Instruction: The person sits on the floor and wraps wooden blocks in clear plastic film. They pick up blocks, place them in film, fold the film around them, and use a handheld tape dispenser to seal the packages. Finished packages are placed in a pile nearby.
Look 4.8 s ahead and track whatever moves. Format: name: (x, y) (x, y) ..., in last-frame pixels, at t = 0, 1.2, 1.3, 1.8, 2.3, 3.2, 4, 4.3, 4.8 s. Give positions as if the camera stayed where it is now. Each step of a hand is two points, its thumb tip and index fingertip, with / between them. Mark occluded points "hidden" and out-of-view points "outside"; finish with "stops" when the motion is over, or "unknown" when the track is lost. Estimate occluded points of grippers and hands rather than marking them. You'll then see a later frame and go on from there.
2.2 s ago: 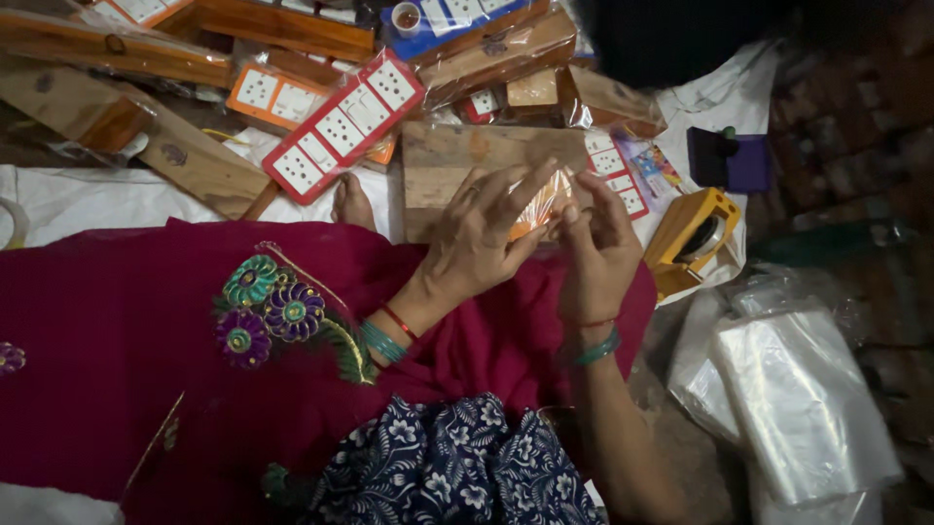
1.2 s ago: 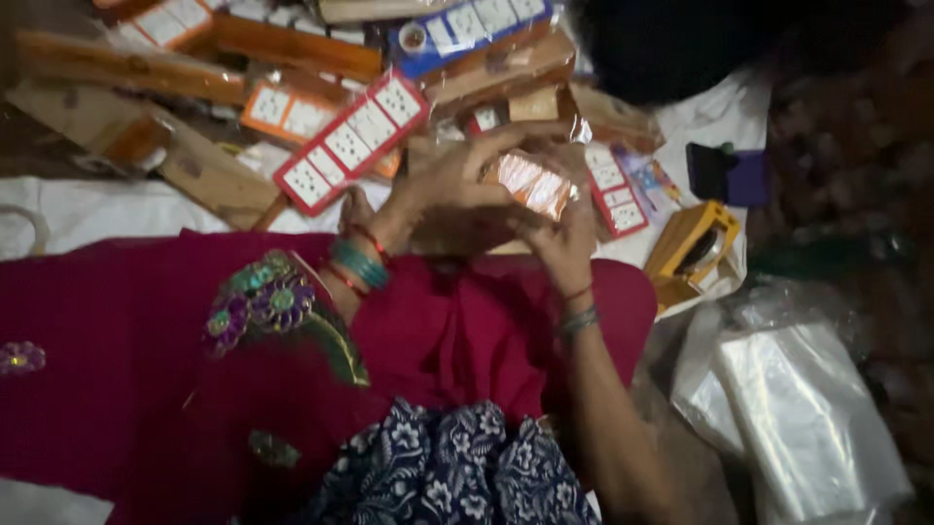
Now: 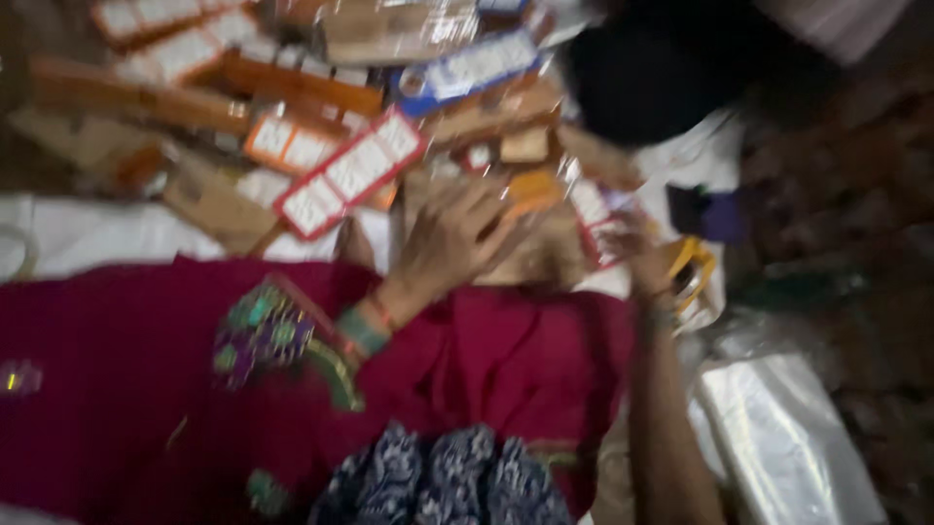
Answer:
plastic-wrapped wooden switchboard with orange sides and red face: (522, 204) (527, 211) (529, 216) (551, 241) (541, 251) (506, 239) (514, 235) (508, 239) (540, 247)
left hand: (510, 225)/(504, 204) (519, 203)/(516, 192) (516, 208)/(514, 200) (537, 239)/(546, 170) (551, 249)/(568, 215) (521, 193)/(518, 193) (520, 213)/(514, 186) (520, 241)/(523, 182) (529, 252)/(535, 225)
right hand: (614, 224)/(605, 198) (633, 313)/(633, 318) (637, 309)/(634, 313) (605, 231)/(593, 224) (564, 230)/(579, 214) (524, 219)/(552, 182) (523, 210)/(529, 164) (525, 203)/(524, 158) (611, 228)/(594, 221)

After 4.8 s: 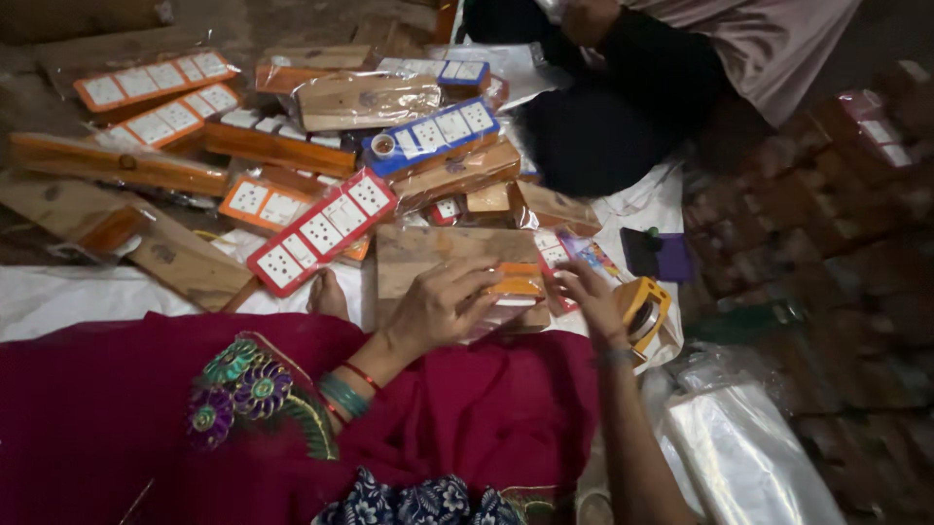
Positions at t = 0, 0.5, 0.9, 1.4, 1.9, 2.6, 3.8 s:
plastic-wrapped wooden switchboard with orange sides and red face: (504, 292) (515, 305) (516, 318) (520, 325) (501, 319) (527, 304) (511, 337)
left hand: (493, 298)/(498, 272) (500, 293)/(506, 279) (513, 314)/(485, 243) (531, 327)/(503, 259) (550, 342)/(529, 262) (527, 301)/(527, 258) (465, 351)/(476, 352)
right hand: (571, 272)/(556, 266) (636, 327)/(634, 327) (648, 340)/(644, 347) (616, 334)/(611, 338) (562, 318)/(562, 319) (556, 300)/(558, 293) (550, 332)/(529, 316)

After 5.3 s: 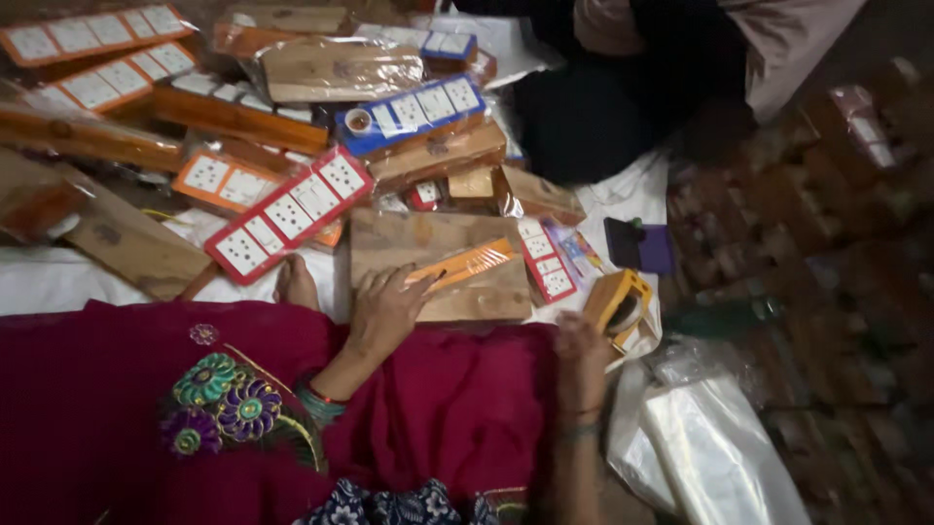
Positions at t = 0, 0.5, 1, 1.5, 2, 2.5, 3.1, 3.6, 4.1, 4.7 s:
plastic-wrapped wooden switchboard with orange sides and red face: (452, 270) (471, 294) (466, 294) (468, 293) (463, 292) (463, 280) (465, 292) (483, 283) stops
left hand: (426, 297)/(430, 276) (441, 318)/(459, 291) (456, 302)/(466, 291) (468, 300)/(479, 250) (462, 306)/(474, 261) (467, 291)/(476, 264) (439, 312)/(455, 281) (454, 304)/(471, 280) (455, 306)/(475, 275) (449, 304)/(467, 279)
right hand: (567, 327)/(565, 317) (616, 318)/(610, 318) (621, 337)/(613, 346) (609, 348)/(597, 341) (482, 291)/(483, 289) (468, 268)/(490, 280) (588, 313)/(603, 310) (601, 342)/(596, 317) (604, 340)/(593, 344) (591, 328)/(592, 321)

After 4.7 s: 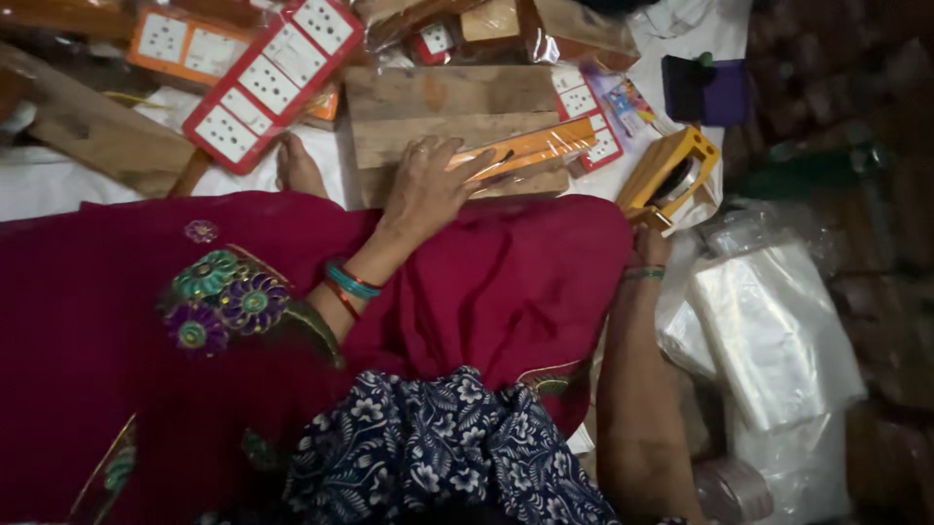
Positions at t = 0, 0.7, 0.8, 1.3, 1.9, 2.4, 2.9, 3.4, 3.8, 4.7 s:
plastic-wrapped wooden switchboard with orange sides and red face: (508, 155) (507, 151) (507, 151) (511, 153) (508, 156) (503, 147) (508, 159) (525, 163) stops
left hand: (472, 181)/(491, 149) (466, 183)/(484, 150) (467, 185)/(484, 151) (477, 176)/(495, 138) (487, 176)/(500, 147) (481, 162)/(490, 117) (433, 191)/(428, 144) (458, 208)/(444, 169) (455, 205)/(444, 166) (456, 207)/(452, 158)
right hand: (639, 197)/(640, 189) (645, 211)/(637, 215) (623, 199)/(624, 194) (675, 195)/(668, 205) (490, 163)/(486, 175) (468, 144)/(488, 165) (671, 183)/(680, 177) (682, 177)/(683, 179) (646, 217)/(638, 220) (475, 190)/(483, 177)

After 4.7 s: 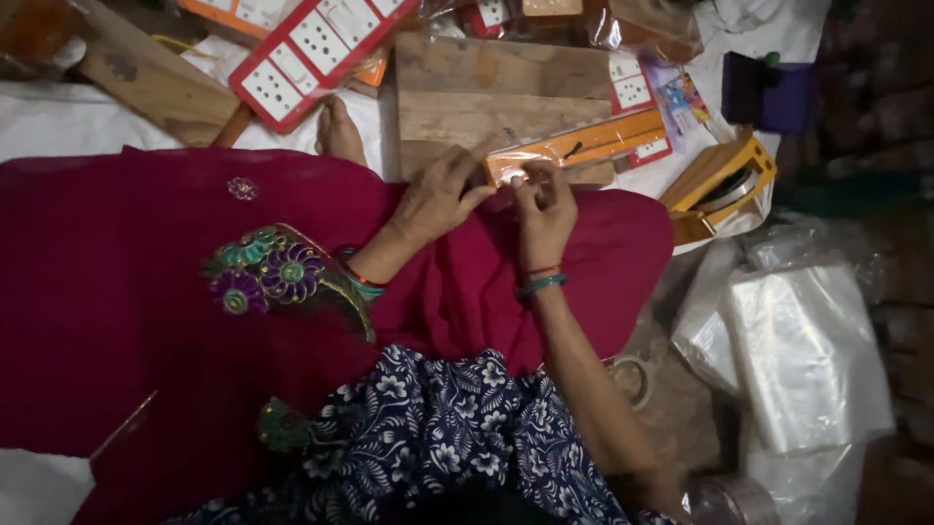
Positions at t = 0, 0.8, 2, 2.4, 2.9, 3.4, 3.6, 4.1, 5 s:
plastic-wrapped wooden switchboard with orange sides and red face: (574, 149) (574, 145) (468, 156) (463, 157) (465, 158) (466, 158) (493, 157) (538, 129) (526, 134)
left hand: (495, 190)/(498, 139) (505, 178)/(513, 118) (464, 136)/(476, 124) (452, 132)/(475, 133) (417, 126)/(444, 128) (453, 129)/(460, 128) (498, 170)/(462, 160) (541, 253)/(520, 191) (523, 247)/(502, 169)
right hand: (516, 175)/(526, 162) (520, 157)/(542, 152) (498, 199)/(500, 165) (501, 205)/(492, 178) (510, 195)/(506, 174) (505, 199)/(499, 176) (524, 198)/(517, 176) (591, 180)/(549, 178) (544, 186)/(527, 177)

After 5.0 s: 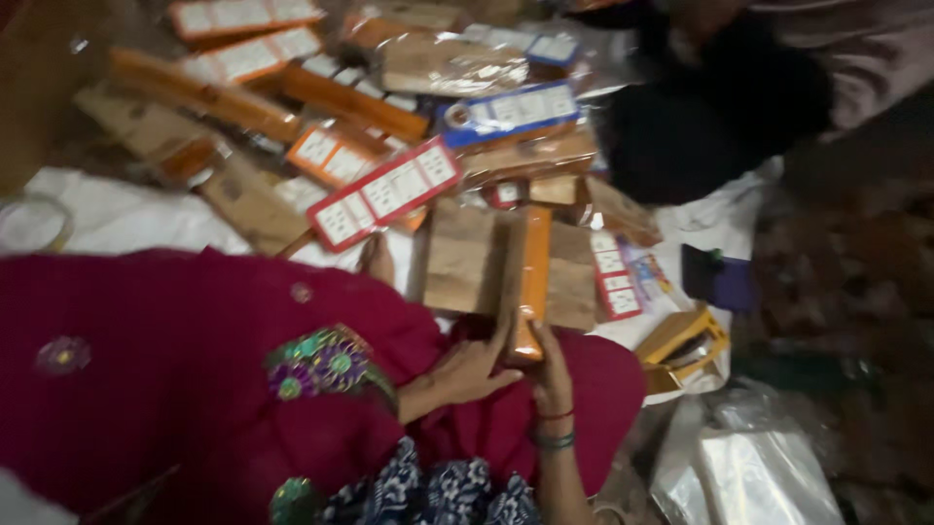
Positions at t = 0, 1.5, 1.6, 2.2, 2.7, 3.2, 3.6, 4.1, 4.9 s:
left hand: (516, 375)/(505, 306) (484, 317)/(469, 292) (483, 317)/(469, 294) (482, 319)/(471, 295) (482, 317)/(471, 297) (479, 318)/(469, 307) stops
right hand: (538, 325)/(524, 315) (512, 323)/(507, 302) stops

